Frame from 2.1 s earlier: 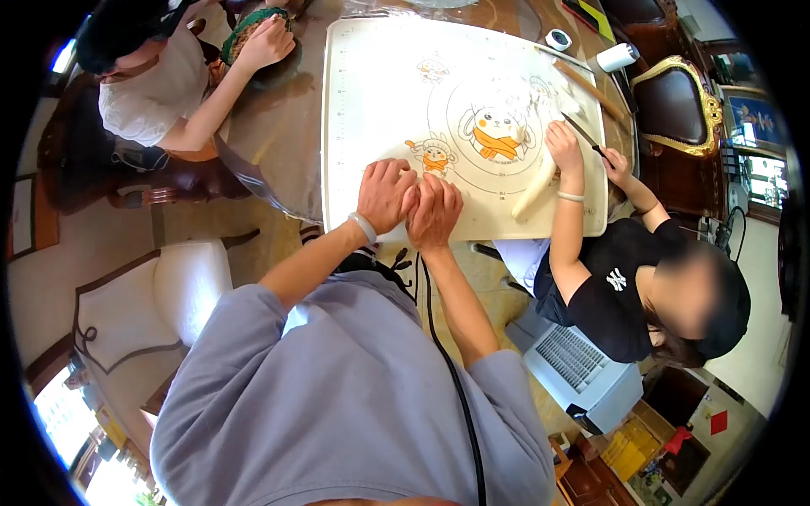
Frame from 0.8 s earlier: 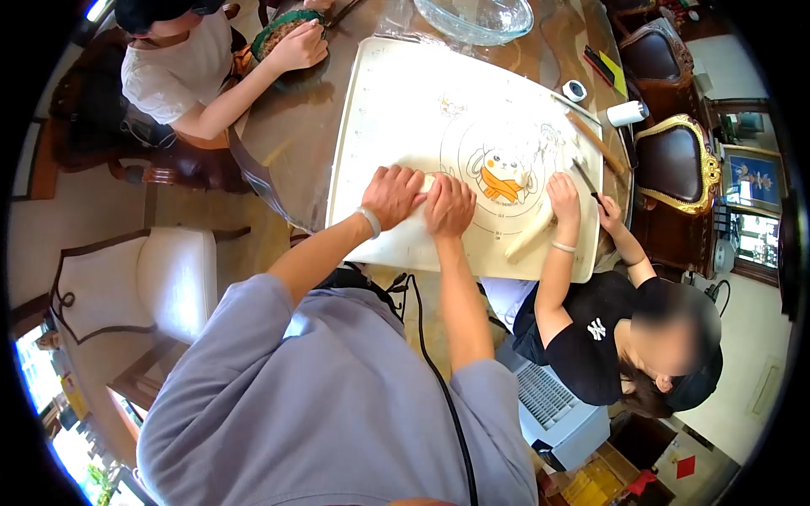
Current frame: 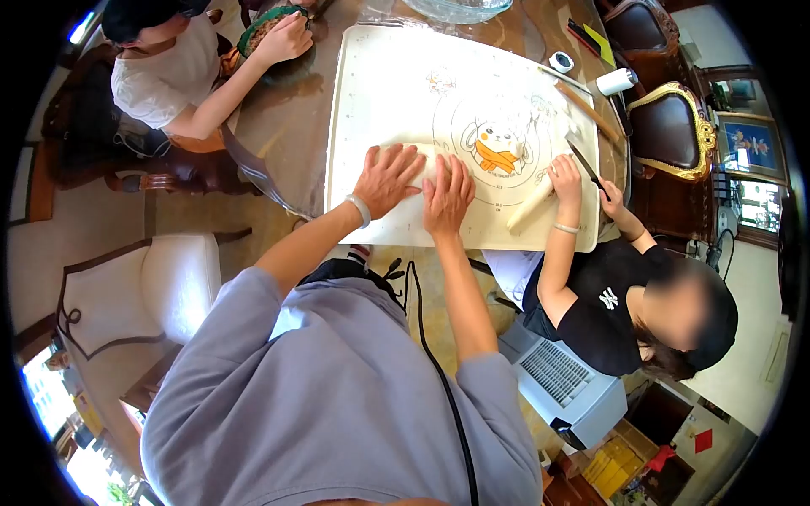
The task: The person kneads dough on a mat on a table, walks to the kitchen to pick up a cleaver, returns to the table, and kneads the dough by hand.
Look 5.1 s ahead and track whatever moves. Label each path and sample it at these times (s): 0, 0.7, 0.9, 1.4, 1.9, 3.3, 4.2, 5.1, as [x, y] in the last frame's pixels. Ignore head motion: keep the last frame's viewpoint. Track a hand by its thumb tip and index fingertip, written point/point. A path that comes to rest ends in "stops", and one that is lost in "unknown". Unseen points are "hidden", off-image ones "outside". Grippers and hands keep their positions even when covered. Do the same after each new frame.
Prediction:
large lump of dough: [423, 161] [427, 167] [420, 193] [425, 163] [435, 187] [415, 176] [418, 179] [425, 184]
left hand: [417, 190]/[421, 156] [420, 178]/[414, 163] [416, 179]/[414, 155] [418, 154]/[408, 157] [417, 192]/[413, 177] [410, 201]/[400, 169] [413, 191]/[405, 163] [427, 200]/[399, 162]
right hand: [427, 180]/[441, 157] [440, 161]/[444, 169] [437, 174]/[439, 176] [440, 145]/[442, 153] [463, 174]/[462, 186] [432, 143]/[430, 154] [435, 135]/[437, 144] [469, 217]/[474, 207]

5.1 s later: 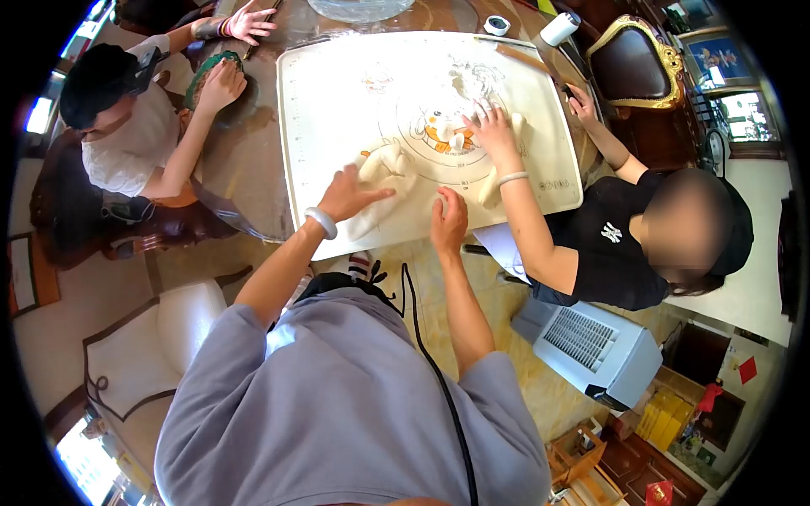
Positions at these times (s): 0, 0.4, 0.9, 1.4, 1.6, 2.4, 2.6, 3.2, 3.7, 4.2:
large lump of dough: [383, 181] [401, 190] [370, 94] [370, 83] stops
small piece of dough: hidden hidden hidden hidden hidden [396, 168] [397, 170] [424, 115] [414, 119] [417, 130]
left hand: [388, 196]/[355, 167] [391, 205]/[383, 176] [343, 139]/[326, 112] [328, 196]/[325, 185] [334, 198]/[332, 188] [378, 186]/[375, 172] [384, 176]/[384, 163] [369, 192]/[368, 178] [354, 203]/[352, 192] [349, 203]/[350, 193]
right hand: [437, 201]/[439, 190] [422, 197]/[408, 184] [380, 81]/[380, 77] [430, 116]/[456, 97] [443, 123]/[460, 103] [405, 178]/[407, 157] [406, 187]/[411, 168] [418, 122]/[421, 115] [414, 125]/[414, 113] [404, 121]/[417, 124]

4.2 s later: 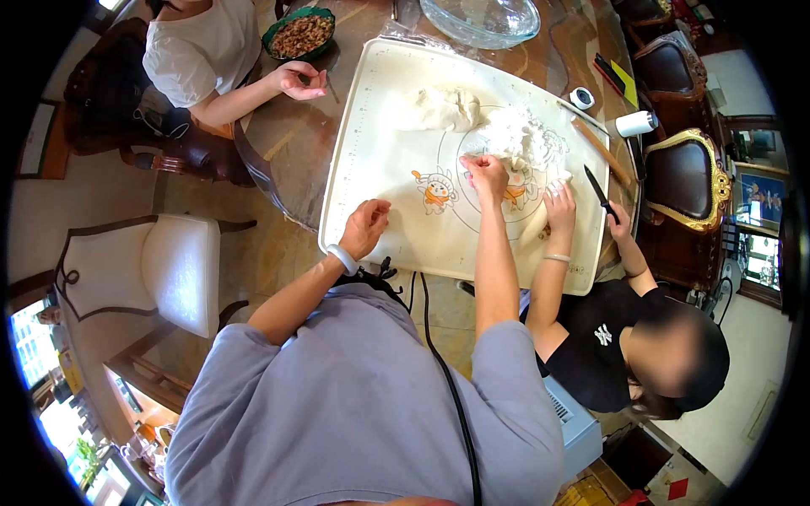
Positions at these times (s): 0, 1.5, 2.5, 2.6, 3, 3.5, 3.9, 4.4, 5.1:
small piece of dough: [471, 172] [446, 182] [438, 196] [434, 199] [433, 203] [428, 205] stops
left hand: [382, 216]/[386, 206] [440, 188]/[440, 170] [428, 200]/[432, 183] [421, 204]/[425, 189] [421, 208]/[431, 191] [421, 209]/[423, 195] [424, 205]/[414, 200] [418, 207]/[416, 196] [418, 217]/[425, 191]
right hand: [463, 159]/[473, 165] [462, 187]/[459, 174] [440, 212]/[452, 188] [442, 212]/[454, 188] [438, 219]/[447, 195] [434, 215]/[441, 197] [432, 198]/[444, 200] [429, 200]/[442, 198] [439, 218]/[441, 202]

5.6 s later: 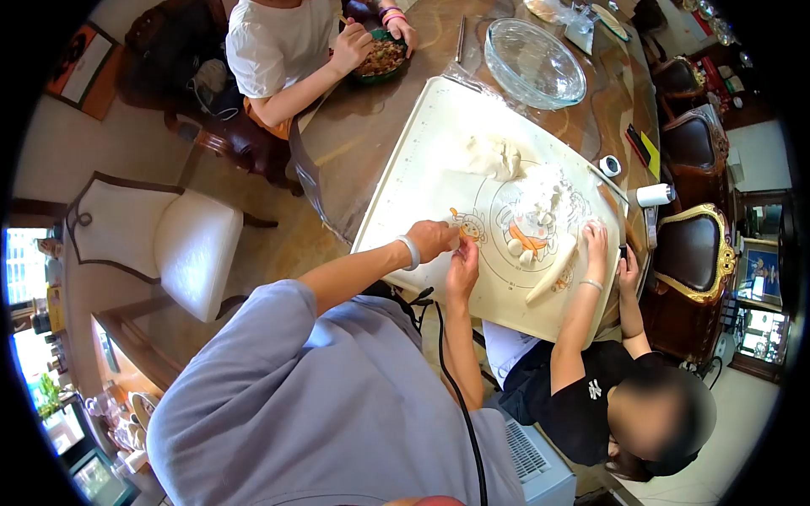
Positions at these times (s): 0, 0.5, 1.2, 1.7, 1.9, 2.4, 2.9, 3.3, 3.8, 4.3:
left hand: [447, 249]/[453, 236] [446, 248]/[447, 236] [431, 247]/[433, 228] [423, 247]/[425, 232] [425, 244]/[426, 230] [430, 243]/[432, 229] [443, 248]/[450, 227] [441, 246]/[457, 222] [432, 247]/[448, 222] [432, 251]/[450, 226]
right hand: [457, 254]/[465, 235] [461, 250]/[467, 236] [448, 240]/[468, 237] [449, 236]/[469, 237] [449, 234]/[468, 239] [451, 236]/[467, 243] [457, 237]/[471, 244] [460, 250]/[468, 235] [454, 253]/[465, 233] [449, 256]/[462, 237]

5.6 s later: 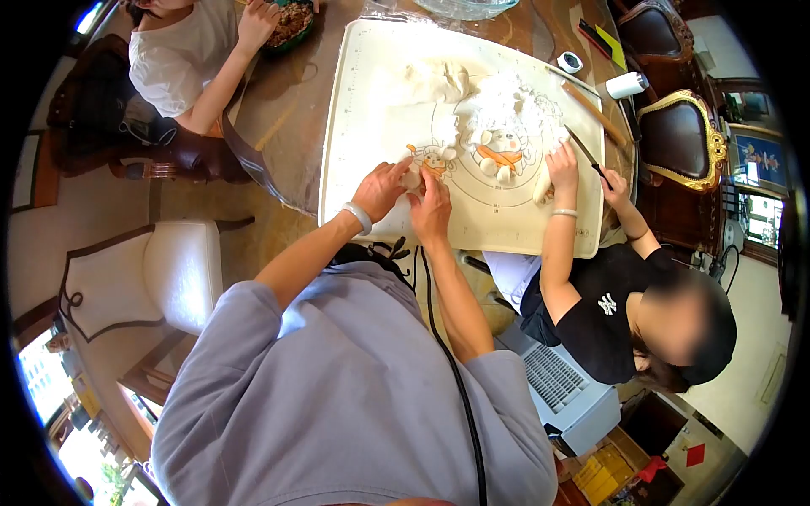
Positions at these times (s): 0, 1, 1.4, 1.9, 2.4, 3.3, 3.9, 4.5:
left hand: [402, 187]/[411, 159] [403, 187]/[405, 159] [400, 192]/[398, 166] [394, 193]/[395, 167] [404, 176]/[388, 165] [389, 166]/[385, 166] stops
right hand: [414, 194]/[422, 168] [423, 190]/[429, 176] [418, 180]/[429, 174] [409, 174]/[430, 178] [412, 176]/[430, 179] [407, 175]/[426, 175] [412, 182]/[431, 182] [406, 175]/[426, 177]

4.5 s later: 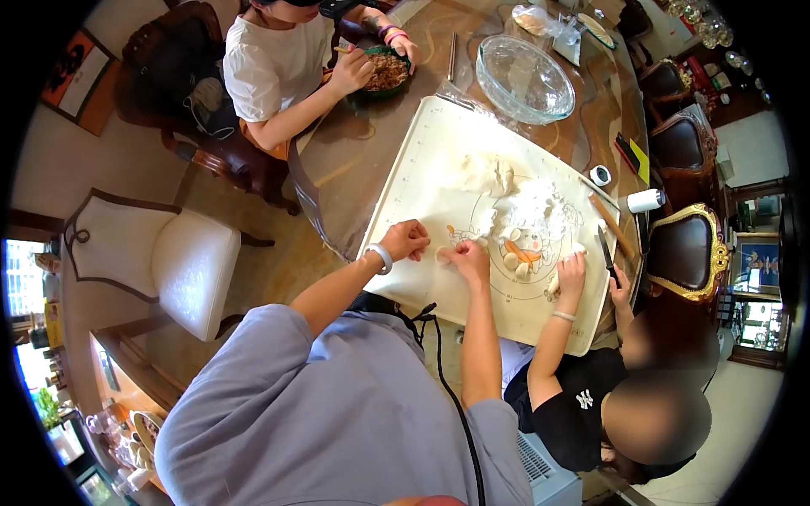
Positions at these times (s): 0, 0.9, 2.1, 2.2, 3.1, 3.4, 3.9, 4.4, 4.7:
left hand: [427, 240]/[424, 240] [428, 240]/[425, 239] [433, 262]/[437, 243] [435, 264]/[440, 244] [415, 265]/[414, 249] stops
right hand: [441, 251]/[457, 257] [446, 262]/[458, 249] [453, 268]/[455, 255] [450, 269]/[451, 255] [443, 260]/[455, 267] [438, 257]/[456, 263] [441, 244]/[457, 253] [432, 255]/[454, 256] [443, 249]/[458, 243]

